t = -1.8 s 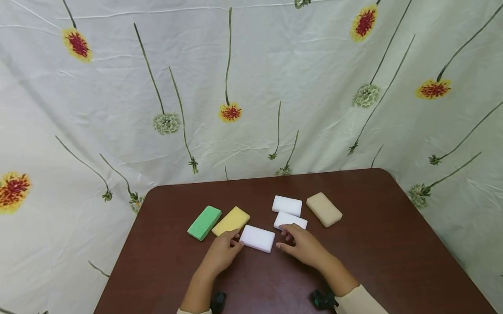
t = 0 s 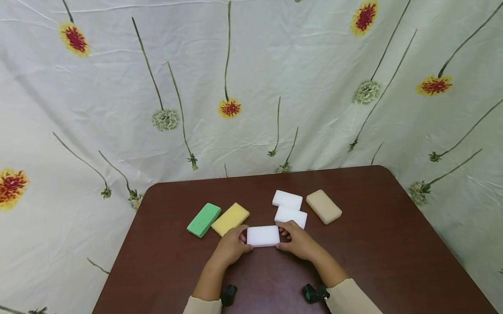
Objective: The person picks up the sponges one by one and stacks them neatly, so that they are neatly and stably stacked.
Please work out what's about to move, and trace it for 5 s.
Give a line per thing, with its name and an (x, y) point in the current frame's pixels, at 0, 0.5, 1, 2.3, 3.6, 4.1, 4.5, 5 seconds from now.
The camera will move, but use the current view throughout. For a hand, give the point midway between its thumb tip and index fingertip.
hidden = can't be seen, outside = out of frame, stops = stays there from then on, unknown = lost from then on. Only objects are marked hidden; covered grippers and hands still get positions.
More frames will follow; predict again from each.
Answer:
left hand: (241, 237) (242, 238) (227, 222) (206, 226) (210, 229) (209, 229) (207, 229) (213, 228)

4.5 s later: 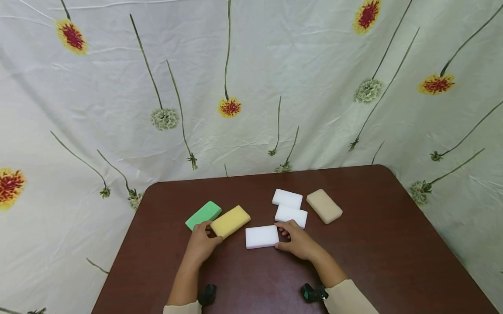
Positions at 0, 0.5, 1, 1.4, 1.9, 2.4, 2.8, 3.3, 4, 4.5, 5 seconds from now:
yellow sponge: (230, 222) (238, 223) (247, 227) (253, 230) (260, 232) stops
left hand: (207, 228) (213, 227) (222, 230) (229, 232) (234, 234) stops

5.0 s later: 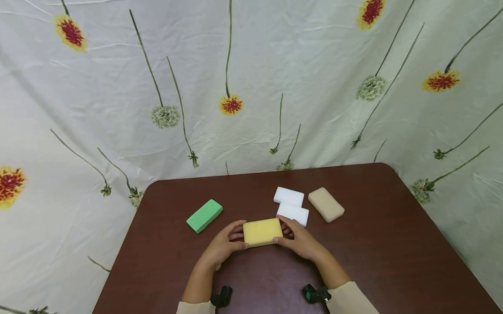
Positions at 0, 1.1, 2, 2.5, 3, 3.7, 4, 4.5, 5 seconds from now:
right hand: (265, 227) (276, 219) (292, 213) (295, 214) (294, 215) (293, 217) (294, 217) (293, 215) (288, 213)

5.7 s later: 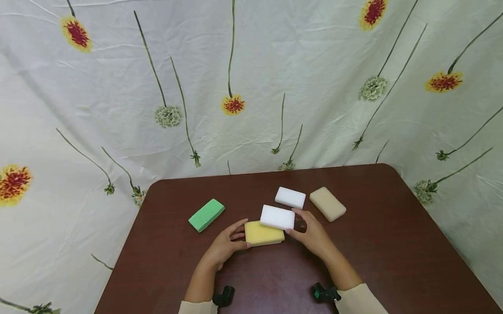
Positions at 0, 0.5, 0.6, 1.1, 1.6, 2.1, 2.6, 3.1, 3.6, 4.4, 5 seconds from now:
white sponge: (277, 217) (269, 224) (267, 226) (265, 228) (264, 228) (264, 228) (263, 229) (263, 229) hidden hidden (264, 229)
right hand: (279, 219) (271, 225) (270, 226) (267, 227) (266, 225) (266, 225) (265, 226) (265, 225) (274, 214) (290, 207) (293, 205)

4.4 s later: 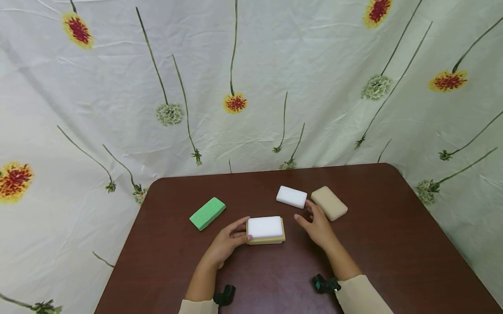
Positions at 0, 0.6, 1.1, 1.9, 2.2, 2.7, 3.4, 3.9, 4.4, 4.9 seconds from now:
white sponge: (292, 196) (292, 196) (292, 196) (292, 196) (291, 196) (291, 196) (290, 200) (292, 202) (288, 203) (276, 210)
right hand: (291, 207) (295, 204) (294, 201) (293, 197) (293, 198) (293, 199) (292, 201) (293, 203) (290, 206) (279, 210)

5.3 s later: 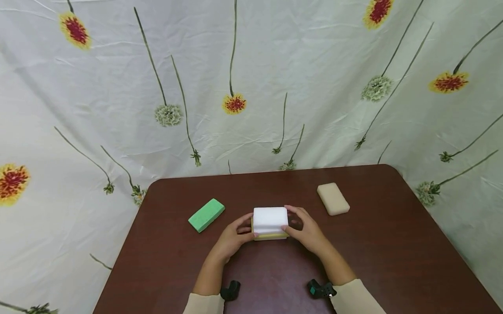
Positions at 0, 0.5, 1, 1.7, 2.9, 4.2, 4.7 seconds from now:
right hand: (273, 216) (272, 218) (271, 219) (271, 219) (281, 208) (314, 196) (327, 195)

